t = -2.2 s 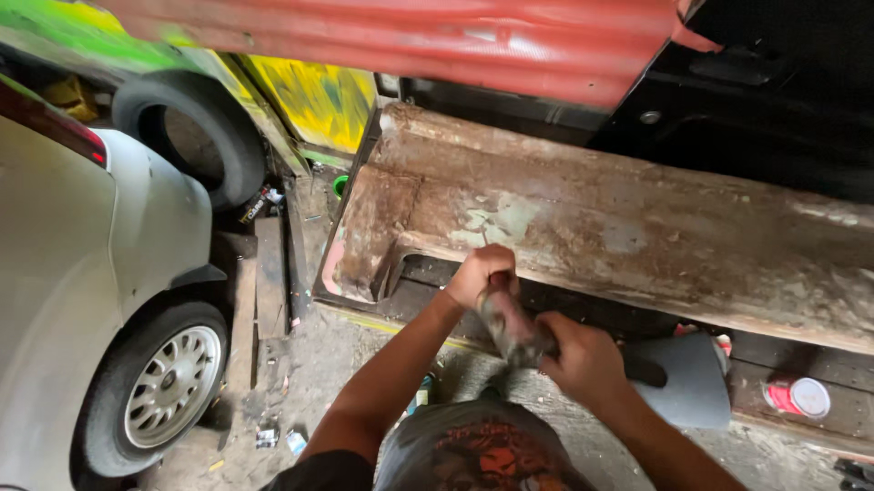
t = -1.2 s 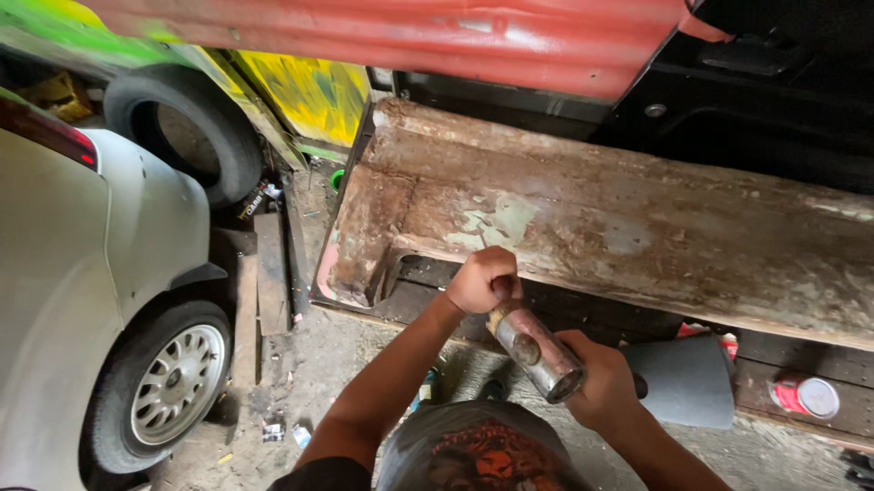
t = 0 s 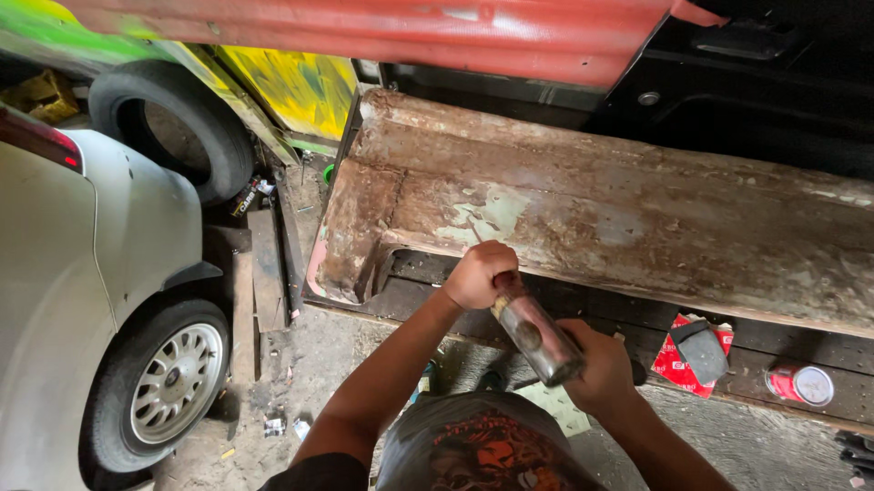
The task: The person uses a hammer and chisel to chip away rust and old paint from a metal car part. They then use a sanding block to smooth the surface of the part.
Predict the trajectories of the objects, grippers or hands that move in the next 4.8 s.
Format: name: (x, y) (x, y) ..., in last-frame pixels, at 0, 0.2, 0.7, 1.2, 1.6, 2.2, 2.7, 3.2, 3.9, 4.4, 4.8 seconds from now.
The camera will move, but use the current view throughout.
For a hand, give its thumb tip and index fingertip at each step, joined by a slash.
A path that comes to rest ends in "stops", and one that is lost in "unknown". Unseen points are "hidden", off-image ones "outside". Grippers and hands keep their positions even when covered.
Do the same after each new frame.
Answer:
metal-headed hammer with black grip: (541, 338) (535, 328) (539, 319) (554, 339) (543, 320) (569, 314) (598, 293) (605, 303) (586, 309) (552, 331) (556, 322)
right hand: (546, 348)/(552, 323) (547, 345)/(554, 321) (554, 339)/(561, 317) (549, 345)/(558, 321) (558, 349)/(560, 316) (569, 342)/(572, 313) (597, 319)/(589, 319) (604, 324)/(595, 326) (590, 329)/(586, 325) (554, 341)/(566, 316) (570, 340)/(567, 320)

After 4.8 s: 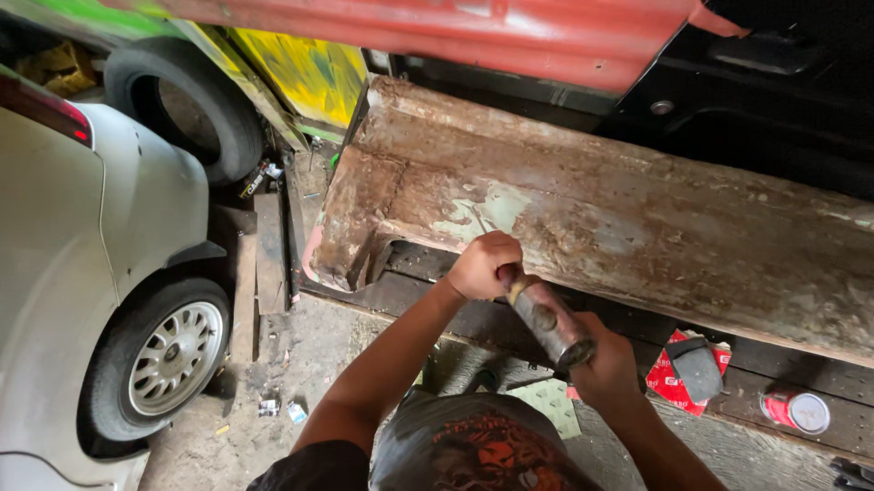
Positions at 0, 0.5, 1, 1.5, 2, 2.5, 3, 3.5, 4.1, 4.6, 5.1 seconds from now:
metal-headed hammer with black grip: (554, 325) (541, 317) (560, 324) (557, 306) (549, 298) (563, 300) (579, 285) (586, 313) (570, 300) (576, 292) (567, 302)
left hand: (509, 272)/(508, 269) (526, 275)/(519, 267) (517, 266)/(513, 260) (516, 271)/(513, 264) (516, 264)/(512, 259) (524, 261)/(510, 253) (524, 266)/(520, 258) (521, 270)/(509, 265) (509, 259)/(496, 256) (518, 259)/(507, 252) (522, 256)/(513, 248)
right hand: (567, 345)/(565, 323) (557, 342)/(565, 322) (561, 329)/(562, 316) (561, 334)/(564, 305) (562, 326)/(567, 302) (555, 316)/(565, 293) (577, 313)/(581, 309) (600, 339)/(585, 295) (574, 330)/(575, 302) (581, 322)/(580, 295) (578, 308)/(581, 290)

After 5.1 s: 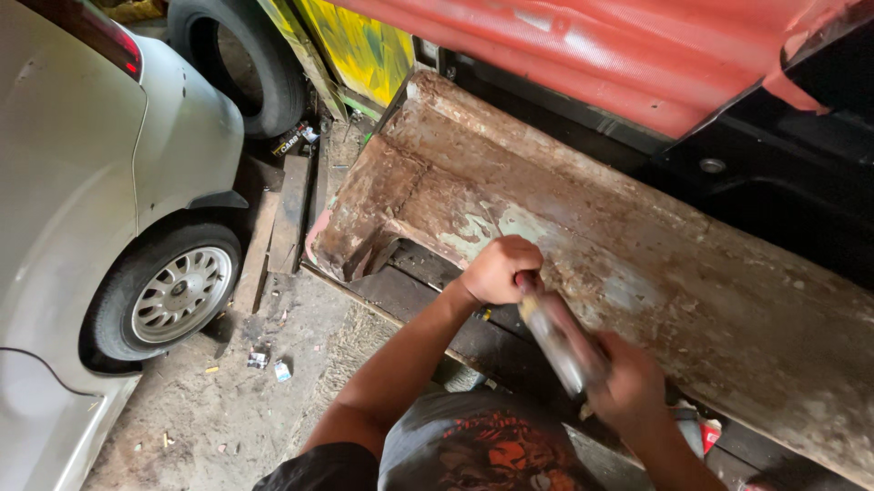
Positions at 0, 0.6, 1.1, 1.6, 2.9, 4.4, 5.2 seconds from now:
metal-headed hammer with black grip: (564, 342) (569, 325) (578, 319) (567, 315) (601, 295) (587, 298) (587, 332)
thin chisel with dark red handle: (513, 259) (514, 256) (514, 257) (517, 258) (508, 273) (496, 269) (488, 263)
left hand: (530, 283)/(523, 274) (531, 281)/(522, 268) (524, 277)/(526, 270) (537, 285)/(535, 271) (526, 289)/(519, 286) (514, 285)/(513, 280) (505, 276)/(500, 273)
right hand: (574, 351)/(582, 333) (571, 339)/(581, 321) (573, 344)/(581, 319) (582, 332)/(587, 316) (605, 323)/(596, 317) (593, 323)/(584, 317) (583, 339)/(578, 308)

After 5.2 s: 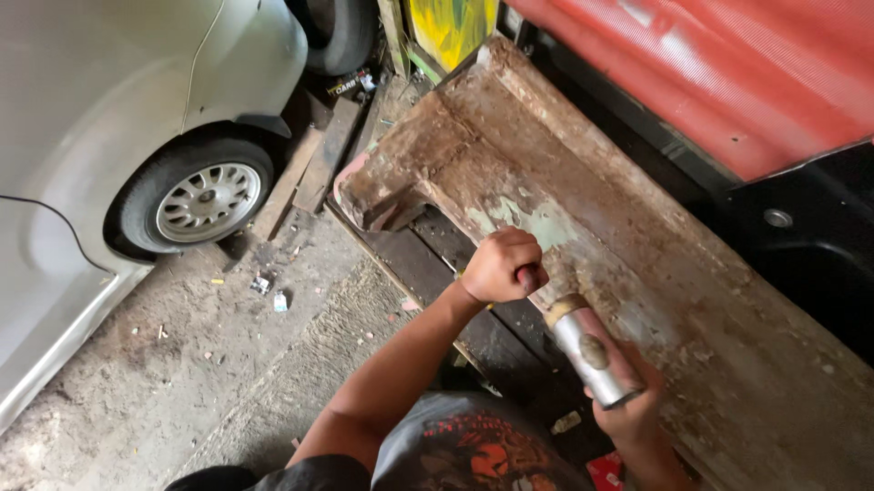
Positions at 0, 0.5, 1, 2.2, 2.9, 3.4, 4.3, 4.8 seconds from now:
metal-headed hammer with black grip: (597, 352) (602, 332) (600, 331) (598, 337) (579, 342) (603, 347) (619, 324) (604, 324)
thin chisel with dark red handle: (518, 254) (530, 276) (528, 272) (529, 278) (529, 266) (530, 261) (538, 258) (533, 251)
left hand: (531, 272)/(527, 268) (537, 301)/(543, 291) (540, 296)/(539, 289) (543, 309)/(552, 298) (548, 292)/(545, 286) (536, 283)/(536, 279) (552, 282)/(548, 275) (545, 274)/(547, 267)
right hand: (591, 358)/(596, 326) (596, 357)/(607, 334) (596, 352)/(610, 326) (596, 362)/(598, 347) (583, 362)/(595, 344) (588, 359)/(599, 320) (614, 349)/(605, 361) (594, 346)/(608, 320)

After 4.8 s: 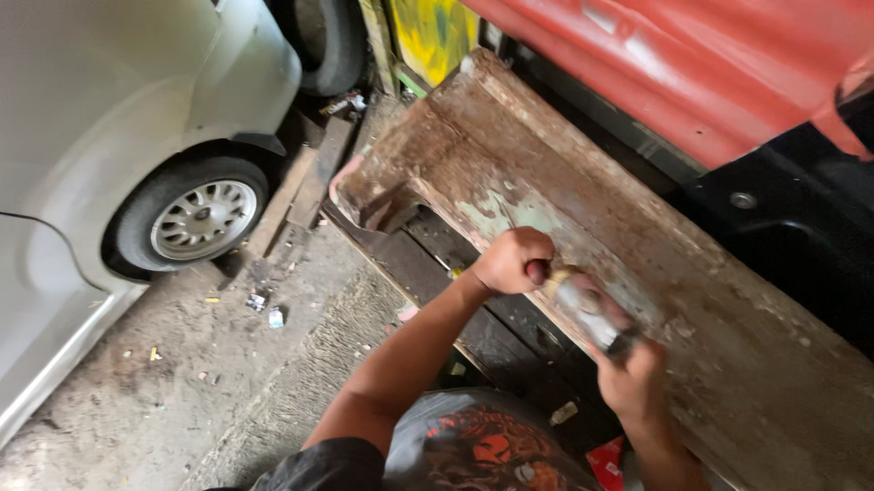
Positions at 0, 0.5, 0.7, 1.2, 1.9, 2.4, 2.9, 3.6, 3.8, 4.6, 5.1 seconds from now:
metal-headed hammer with black grip: (595, 314) (584, 312) (610, 328) (607, 324) (598, 334) (592, 314) (615, 316) (620, 319) (621, 319) (594, 294) (617, 321)
thin chisel with dark red handle: (524, 248) (524, 245) (522, 259) (520, 272) (528, 254) (522, 246) (531, 256) (536, 242) (538, 240) stops
left hand: (537, 270)/(538, 263) (532, 267)/(532, 261) (536, 282)/(537, 279) (535, 294)/(526, 290) (546, 279)/(542, 269) (533, 264)/(530, 262) (551, 282)/(541, 273) (559, 267)/(545, 255) (560, 261)/(547, 251) (553, 258)/(558, 251) (555, 254)/(551, 249)
right hand: (588, 336)/(599, 310) (588, 341)/(596, 318) (599, 343)/(601, 313) (607, 348)/(597, 350) (582, 352)/(594, 322) (586, 333)/(589, 317) (610, 340)/(597, 340) (615, 343)/(603, 346) (618, 343)/(605, 343) (593, 326)/(607, 301) (604, 338)/(613, 310)

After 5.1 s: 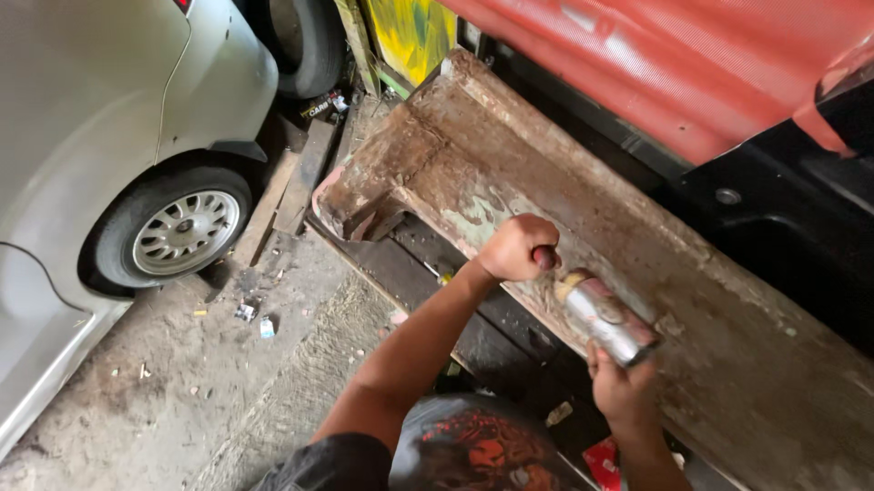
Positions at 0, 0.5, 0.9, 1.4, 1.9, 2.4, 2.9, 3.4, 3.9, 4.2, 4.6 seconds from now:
metal-headed hammer with black grip: (609, 319) (595, 300) (648, 315) (610, 290) (664, 295) (622, 281) (622, 274) (646, 308) (629, 303) (621, 306) (611, 307)
thin chisel with dark red handle: (530, 237) (535, 246) (546, 241) (551, 240) (554, 233) (549, 233) (548, 226) (518, 262) (452, 211) (449, 215) (451, 261)
left hand: (544, 254)/(540, 250) (550, 268)/(553, 260) (561, 256)/(554, 253) (567, 253)/(565, 249) (572, 241)/(566, 240) (571, 242)/(567, 237) (566, 235)/(563, 233) (545, 277)/(531, 274) (469, 218)/(464, 204) (462, 220)/(451, 207) (453, 280)/(455, 262)
right hand: (597, 337)/(604, 308) (593, 327)/(589, 320) (631, 330)/(635, 309) (607, 318)/(611, 319) (640, 309)/(634, 301) (629, 305)/(623, 320) (634, 300)/(617, 306) (658, 334)/(623, 333) (642, 329)/(602, 327) (631, 331)/(598, 327) (619, 334)/(585, 330)

